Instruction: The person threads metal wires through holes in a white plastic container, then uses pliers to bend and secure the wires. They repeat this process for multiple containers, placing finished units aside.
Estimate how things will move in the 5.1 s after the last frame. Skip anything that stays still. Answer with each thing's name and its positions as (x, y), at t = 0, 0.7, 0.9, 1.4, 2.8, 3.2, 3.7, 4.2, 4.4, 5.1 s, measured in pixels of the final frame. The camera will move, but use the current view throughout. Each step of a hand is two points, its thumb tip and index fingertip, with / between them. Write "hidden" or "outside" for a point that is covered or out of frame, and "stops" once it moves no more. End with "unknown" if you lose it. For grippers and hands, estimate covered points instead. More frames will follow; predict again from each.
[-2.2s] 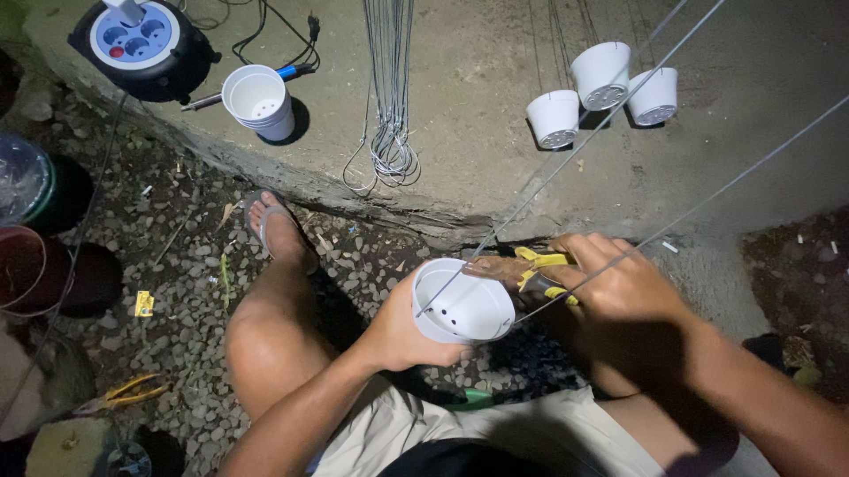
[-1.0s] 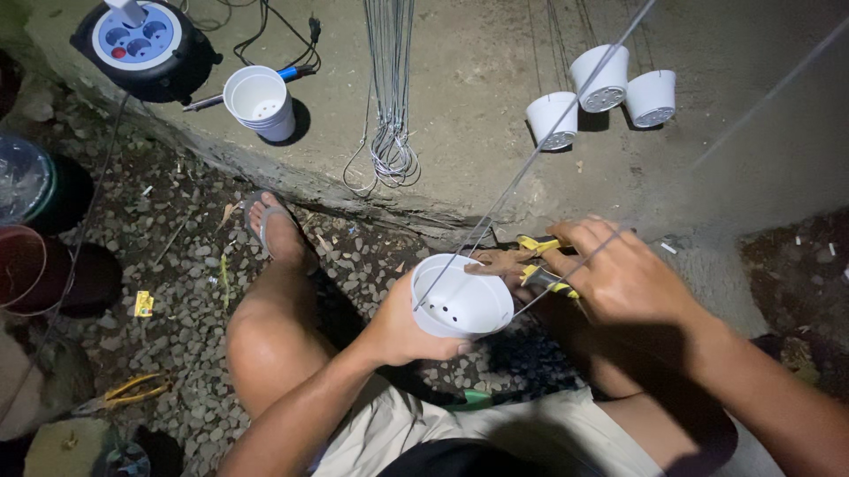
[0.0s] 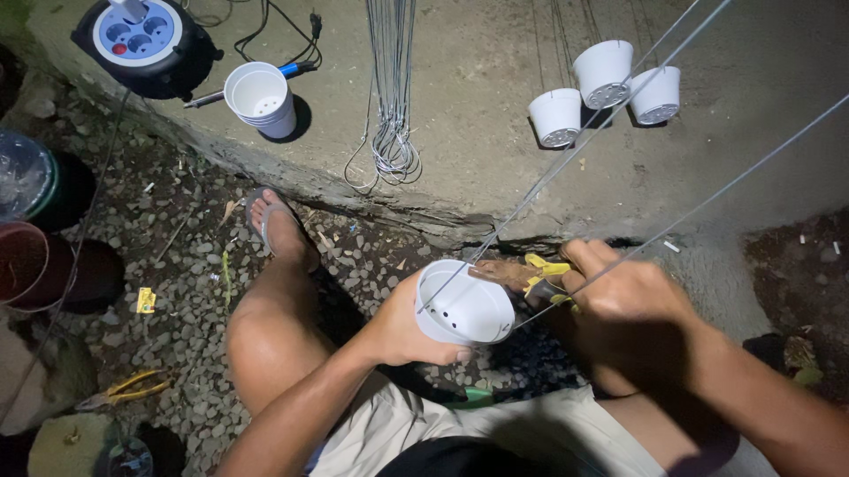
white plastic pot with hanger wires: (464, 302) (466, 303) (468, 303) (466, 305) (462, 298) (464, 286) (476, 263) (468, 270) (460, 275) (459, 291)
rusty pliers with yellow-black handles: (535, 277) (535, 270) (534, 270) (534, 270) (545, 258) (497, 216) (548, 224) (552, 261) (541, 268) (545, 255)
left hand: (461, 356)/(473, 275) (461, 355)/(473, 273) (461, 353)/(470, 270) (459, 355)/(463, 274) (458, 355)/(455, 261) (458, 340)/(462, 253) (455, 287)/(439, 214) (486, 324)/(458, 236) (484, 329)/(457, 244) (472, 346)/(459, 255)
right hand: (578, 316)/(571, 290) (573, 303)/(553, 261) (580, 305)/(561, 261) (575, 285)/(564, 261) (549, 296)/(527, 280) (510, 244)/(465, 237) (541, 245)/(505, 226) (523, 272)/(506, 251) (511, 292)/(502, 262) (534, 292)/(567, 243)

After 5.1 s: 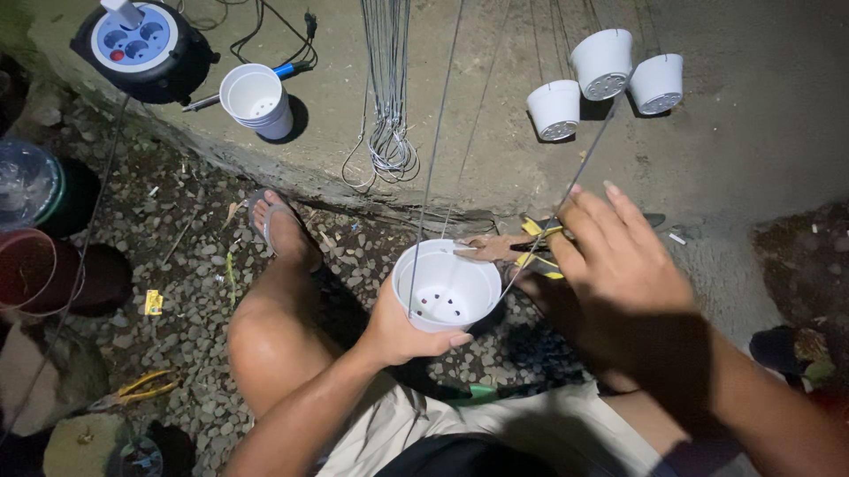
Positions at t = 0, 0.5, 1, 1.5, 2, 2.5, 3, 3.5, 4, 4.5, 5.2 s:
white plastic pot with hanger wires: (447, 286) (446, 289) (452, 293) (458, 302) (449, 294) (448, 295) (452, 301) (456, 304) stops
rusty pliers with yellow-black handles: (528, 248) (518, 255) (520, 253) (527, 259) (530, 249) (538, 253) (553, 257) (533, 260) (523, 254) (521, 258) (521, 261)
left hand: (460, 340)/(448, 250) (460, 343)/(448, 252) (462, 346)/(448, 258) (462, 355)/(455, 265) (455, 348)/(451, 264) (452, 350)/(447, 266) (453, 356)/(446, 266) (453, 358)/(451, 267) (457, 361)/(455, 270) stops
right hand: (517, 285)/(550, 236) (560, 280)/(556, 251) (574, 284)/(554, 246) (577, 288)/(573, 261) (550, 286)/(530, 252) (534, 289)/(522, 300) (539, 292)/(533, 275) (558, 289)/(532, 265) (570, 308)/(540, 240) (567, 300)/(535, 248) (557, 291)/(536, 246)

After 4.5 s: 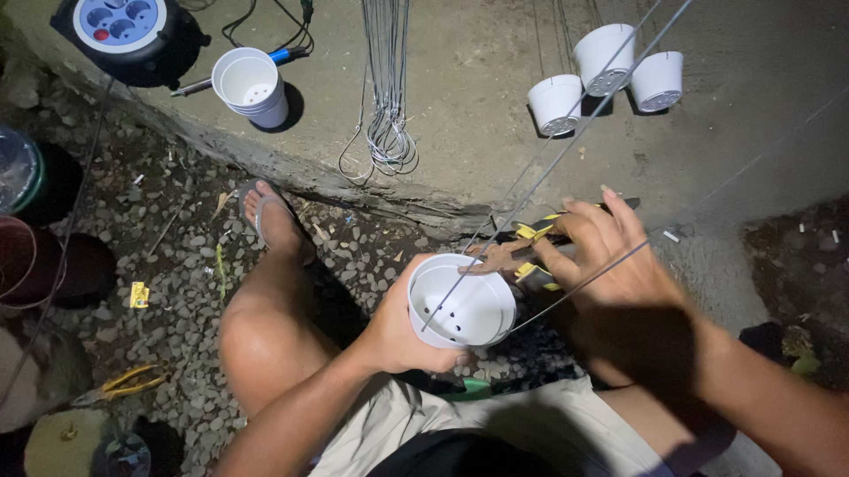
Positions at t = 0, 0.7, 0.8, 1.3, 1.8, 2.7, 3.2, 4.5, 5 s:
white plastic pot with hanger wires: (460, 301) (462, 303) (461, 302) (461, 302) (461, 304) (464, 300) (468, 289) (460, 275) (456, 285)
rusty pliers with yellow-black handles: (527, 253) (526, 256) (525, 256) (525, 258) (526, 263) (528, 263) (519, 231) (552, 283) (590, 265)
left hand: (458, 353)/(457, 263) (462, 358)/(460, 266) (461, 357)/(458, 265) (462, 358)/(458, 267) (463, 360)/(461, 268) (464, 354)/(461, 266) (468, 344)/(459, 248) (485, 333)/(443, 243) (479, 338)/(448, 254)
right hand: (572, 296)/(542, 243) (562, 287)/(543, 242) (564, 291)/(546, 242) (566, 297)/(550, 247) (570, 301)/(561, 271) (563, 294)/(564, 269) (507, 250)/(480, 246) (508, 301)/(510, 259) (555, 275)/(542, 263)

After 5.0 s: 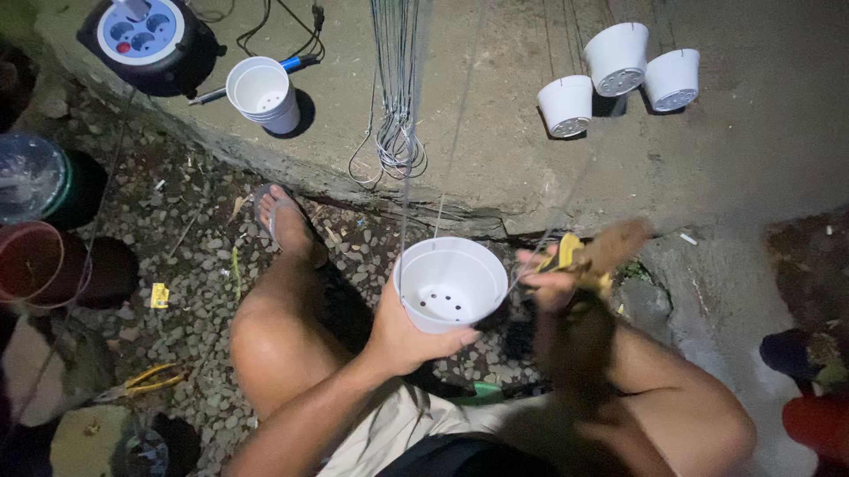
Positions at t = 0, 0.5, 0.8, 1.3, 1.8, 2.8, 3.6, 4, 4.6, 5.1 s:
white plastic pot with hanger wires: (450, 285) (457, 289) (458, 290) (460, 289) (465, 289) stops
rusty pliers with yellow-black handles: (584, 265) (529, 238) (513, 254) (516, 257) (513, 265) (524, 245) (518, 240) stops
right hand: (548, 275)/(536, 263) (565, 265)/(545, 233) (555, 282)/(524, 249) (553, 286)/(530, 252) (542, 293)/(535, 264) (563, 270)/(541, 232) (563, 265)/(531, 234) (551, 258)/(530, 229) (547, 269)/(527, 237) (553, 247)/(522, 229)

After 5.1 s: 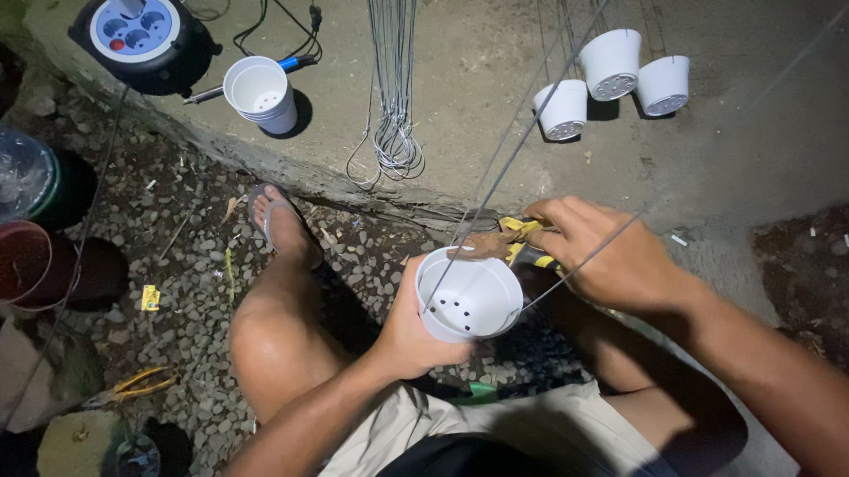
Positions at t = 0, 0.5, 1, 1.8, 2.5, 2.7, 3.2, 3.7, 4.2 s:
white plastic pot with hanger wires: (468, 293) (469, 292) (469, 290) (458, 259) (453, 282) (450, 282) (430, 272) (441, 264) (456, 270)
rusty pliers with yellow-black handles: (519, 240) (516, 239) (528, 235) (543, 200) (545, 218) (567, 223) (506, 289) (530, 274) (511, 256)
left hand: (471, 342)/(454, 258) (470, 342)/(453, 256) (476, 350)/(450, 252) (463, 283)/(442, 215) (414, 300)/(470, 234) (439, 328)/(450, 224) (438, 313)/(424, 204) (466, 330)/(402, 212) (480, 340)/(443, 233)
right hand: (555, 246)/(525, 229) (554, 265)/(528, 239) (519, 261)/(514, 243) (507, 236)/(501, 228) (521, 261)/(501, 247) (547, 265)/(526, 254) (507, 295)/(496, 278) (491, 319)/(494, 284) (493, 293)/(484, 258)

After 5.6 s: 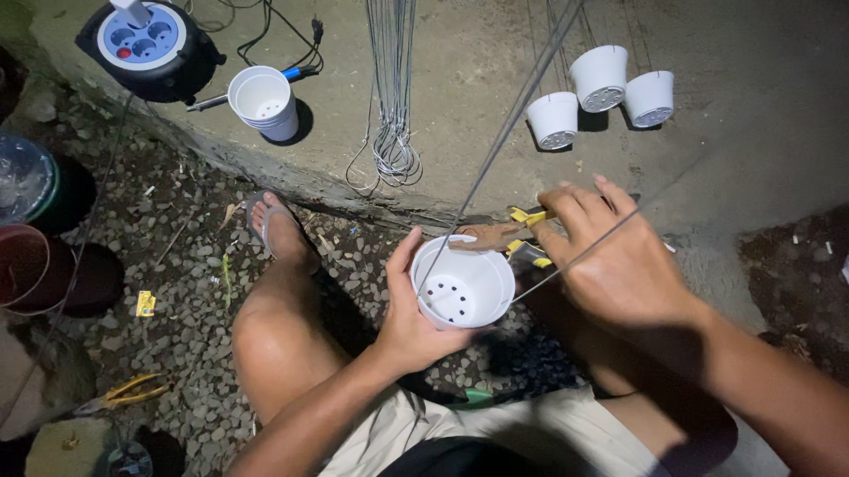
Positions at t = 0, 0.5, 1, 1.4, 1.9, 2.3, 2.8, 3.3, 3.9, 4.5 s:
left hand: (483, 326)/(413, 230) (475, 322)/(414, 235) (486, 329)/(419, 236) (491, 329)/(434, 244) (493, 325)/(436, 244) (487, 327)/(432, 246) stops
right hand: (566, 262)/(540, 221) (565, 252)/(534, 221) (559, 245)/(535, 212) (556, 267)/(535, 211) (554, 281)/(533, 213) (557, 257)/(544, 216) (562, 252)/(550, 218) (568, 245)/(543, 205) (559, 258)/(546, 226) (564, 251)/(562, 234)

